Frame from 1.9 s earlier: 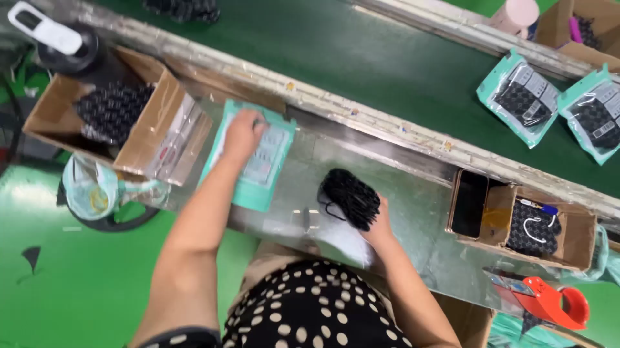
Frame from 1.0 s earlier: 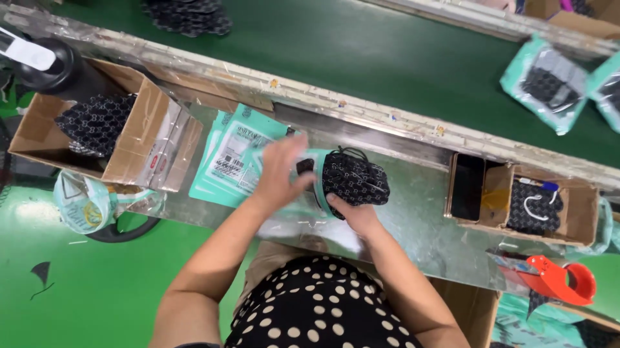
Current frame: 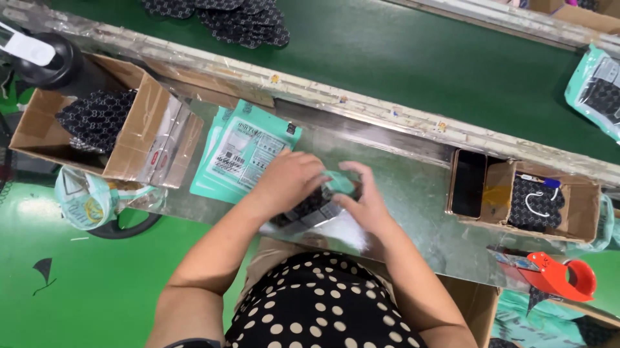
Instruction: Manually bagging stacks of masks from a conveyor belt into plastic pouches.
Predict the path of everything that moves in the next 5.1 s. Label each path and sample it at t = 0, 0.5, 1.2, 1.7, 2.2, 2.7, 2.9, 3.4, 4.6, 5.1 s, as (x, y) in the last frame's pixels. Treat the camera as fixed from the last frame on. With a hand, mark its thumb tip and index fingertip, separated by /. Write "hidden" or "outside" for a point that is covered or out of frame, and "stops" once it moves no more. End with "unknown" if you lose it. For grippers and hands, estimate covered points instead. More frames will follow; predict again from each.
stack of black patterned masks: (308, 208) (313, 208) (469, 94) stops
teal plastic pouch: (314, 203) (316, 203) (462, 85) stops
stack of black patterned masks: (246, 21) (246, 21) (246, 21) outside (363, 187) (340, 186) (340, 187) (332, 207) (341, 193) (359, 172)
teal plastic pouch: hidden hidden hidden hidden (253, 154) (253, 154) (253, 154) (253, 154) (260, 156) (282, 149)
left hand: (326, 181)/(319, 177) (324, 193)/(324, 182) (275, 50)/(247, 7) (264, 41)/(266, 42) (329, 205)/(327, 159) (328, 202)/(328, 151) (320, 190)/(329, 155) (315, 198)/(325, 180) (271, 136)/(263, 124) (306, 176)/(312, 170)
right hand: (335, 189)/(341, 173) (333, 193)/(336, 189) (374, 176)/(378, 171) (361, 181)/(365, 174) (380, 194)/(382, 174) (340, 209)/(382, 163) (339, 213)/(379, 168) (339, 204)/(339, 178) (349, 199)/(354, 192) (352, 185)/(350, 179)

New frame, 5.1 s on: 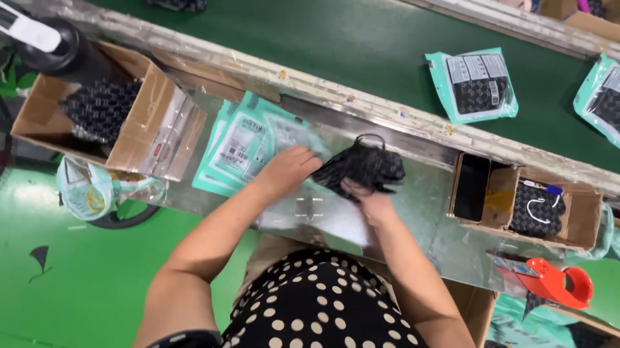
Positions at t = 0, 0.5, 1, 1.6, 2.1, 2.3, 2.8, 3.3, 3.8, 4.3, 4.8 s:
stack of black patterned masks: (360, 170) (343, 185) (322, 218) (317, 214) (304, 211) (309, 190) (503, 63) stops
teal plastic pouch: (286, 145) (298, 177) (318, 211) (321, 210) (311, 208) (320, 191) (498, 56) stops
stack of black patterned masks: hidden (242, 6) (242, 6) (242, 6) (242, 6) (242, 6) outside (314, 74) (348, 161) (363, 146) (374, 158)
left hand: (307, 173)/(314, 167) (324, 164)/(320, 163) (346, 193)/(343, 189) (327, 194)/(322, 191) (321, 191)/(307, 185) (307, 166)/(304, 159) (298, 47)/outside (309, 109)/(317, 90) (322, 189)/(327, 163) (347, 152)/(338, 121) (335, 183)/(334, 127)
right hand: (353, 183)/(351, 177) (327, 208)/(325, 199) (314, 219)/(313, 200) (334, 194)/(332, 191) (336, 198)/(346, 197) (352, 187)/(358, 188) (357, 179)/(364, 166) (358, 171)/(383, 146) (343, 190)/(358, 164) (361, 162)/(401, 141) (364, 179)/(408, 146)

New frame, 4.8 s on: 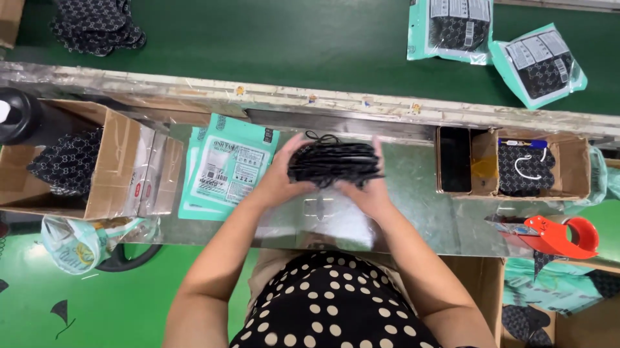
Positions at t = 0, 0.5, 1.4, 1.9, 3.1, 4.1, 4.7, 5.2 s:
stack of black patterned masks: (335, 162) (328, 192) (324, 189) (331, 178) (304, 206) (311, 174) (476, 42) (476, 42)
teal plastic pouch: (234, 164) (234, 164) (237, 169) (244, 159) (295, 203) (317, 173) (470, 33) (470, 33)
stack of black patterned masks: hidden hidden hidden (148, 36) (148, 36) (148, 36) (192, 12) (311, 141)
left hand: (314, 190)/(300, 135) (312, 188)/(312, 166) (244, 144)/(231, 132) (272, 163)/(266, 147) (315, 177)/(318, 175) (294, 155)/(285, 141) (222, 52)/(219, 44) (310, 175)/(310, 149)
right hand: (342, 180)/(379, 137) (328, 199)/(336, 172) (332, 193)/(331, 176) (324, 204)/(322, 186) (306, 215)/(304, 203) (355, 167)/(355, 163) (342, 181)/(344, 170) (342, 159)/(352, 133)

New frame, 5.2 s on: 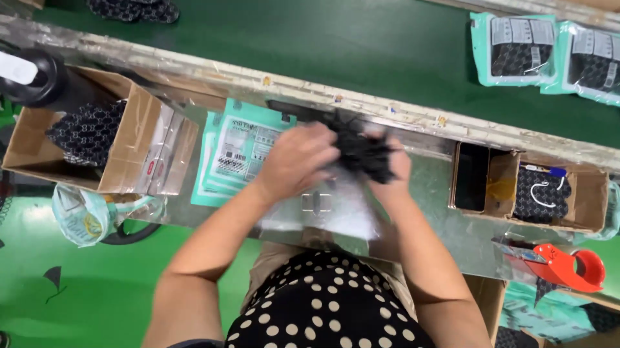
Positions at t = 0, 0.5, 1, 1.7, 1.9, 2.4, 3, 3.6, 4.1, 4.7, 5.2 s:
stack of black patterned masks: (356, 147) (333, 179) (340, 188) (334, 185) (330, 200) (340, 172) (325, 194) (302, 208) (306, 229) (512, 94) (512, 94)
teal plastic pouch: (250, 143) (250, 143) (250, 143) (244, 163) (247, 164) (262, 150) (283, 204) (306, 204) (312, 221) (514, 89) (514, 89)
pile of empty teal pouches: (237, 155) (237, 155) (237, 155) (237, 155) (237, 155) (237, 155) (237, 155) (237, 155) (237, 155) (263, 162) (257, 171)
left hand: (329, 176)/(333, 151) (319, 193)/(308, 140) (327, 202)/(320, 149) (260, 132)/(254, 121) (264, 133)/(255, 122) (292, 170)/(300, 159) (310, 169)/(307, 159) (310, 167)/(303, 169) (324, 196)/(317, 194) (302, 140)/(295, 122) (297, 148)/(296, 126)
right hand: (358, 163)/(372, 138) (339, 193)/(369, 150) (335, 189)/(375, 149) (341, 200)/(341, 185) (345, 194)/(343, 175) (335, 191)/(335, 180) (323, 205)/(319, 191) (332, 208)/(330, 198) (331, 202)/(328, 196) (402, 165)/(401, 164) (358, 183)/(361, 181)

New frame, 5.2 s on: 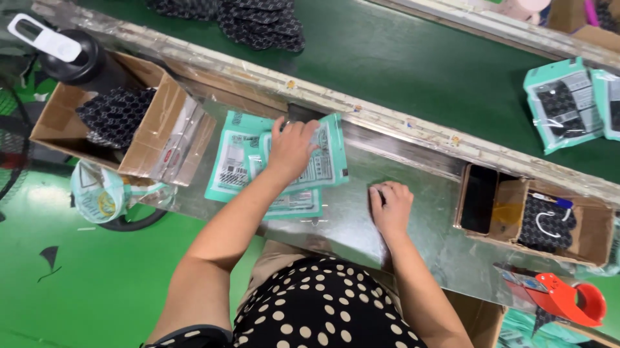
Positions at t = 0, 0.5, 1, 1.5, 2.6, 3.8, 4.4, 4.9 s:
stack of black patterned masks: (262, 24) (262, 24) (262, 24) (262, 24) (261, 13) (336, 197) (360, 197) (352, 200)
teal plastic pouch: hidden hidden (262, 194) (241, 172) (232, 147) (232, 147) (223, 151) (243, 145)
pile of empty teal pouches: (278, 164) (257, 167) (253, 183) (242, 166) (230, 152) stops
left hand: (316, 149)/(318, 128) (259, 160)/(233, 142) (251, 184)/(220, 162) (248, 162)/(234, 139) (274, 43)/(274, 33) (319, 213)/(322, 168) (253, 130)/(254, 121) (267, 140)/(256, 129)
right hand: (372, 191)/(374, 189) (368, 186)/(371, 183) (302, 212)/(301, 187) (307, 206)/(307, 189) (336, 201)/(336, 189) (328, 225)/(329, 200) (347, 210)/(349, 202) (351, 205)/(357, 192)

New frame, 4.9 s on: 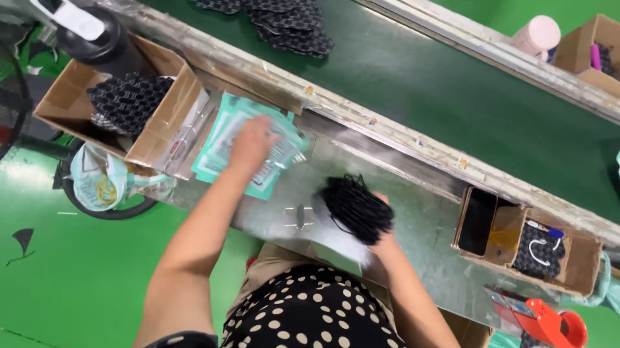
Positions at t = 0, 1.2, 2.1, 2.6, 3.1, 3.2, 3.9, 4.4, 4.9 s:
stack of black patterned masks: (357, 208) (345, 213) (339, 225) (334, 223) (405, 152) (563, 133) stops
teal plastic pouch: (263, 140) (319, 203) (339, 221) (339, 218) (415, 153) (561, 123) stops
stack of black patterned masks: (291, 26) (291, 26) (291, 26) (291, 26) (291, 26) (291, 26) (320, 53) (355, 189) (348, 211)
left hand: (279, 138)/(270, 126) (345, 191)/(342, 190) (348, 212)/(346, 205) (340, 213)/(339, 205) (307, 127)/(302, 110) (300, 96)/(291, 71) (317, 74)/(322, 70) (336, 208)/(341, 150) (323, 214)/(348, 186)
right hand: (355, 213)/(361, 200) (333, 233)/(330, 223) (352, 217)/(356, 204) (352, 220)/(351, 213) (427, 189)/(421, 188) (427, 187)/(422, 181) (367, 197)/(378, 183) (353, 216)/(390, 181) (337, 221)/(384, 187)

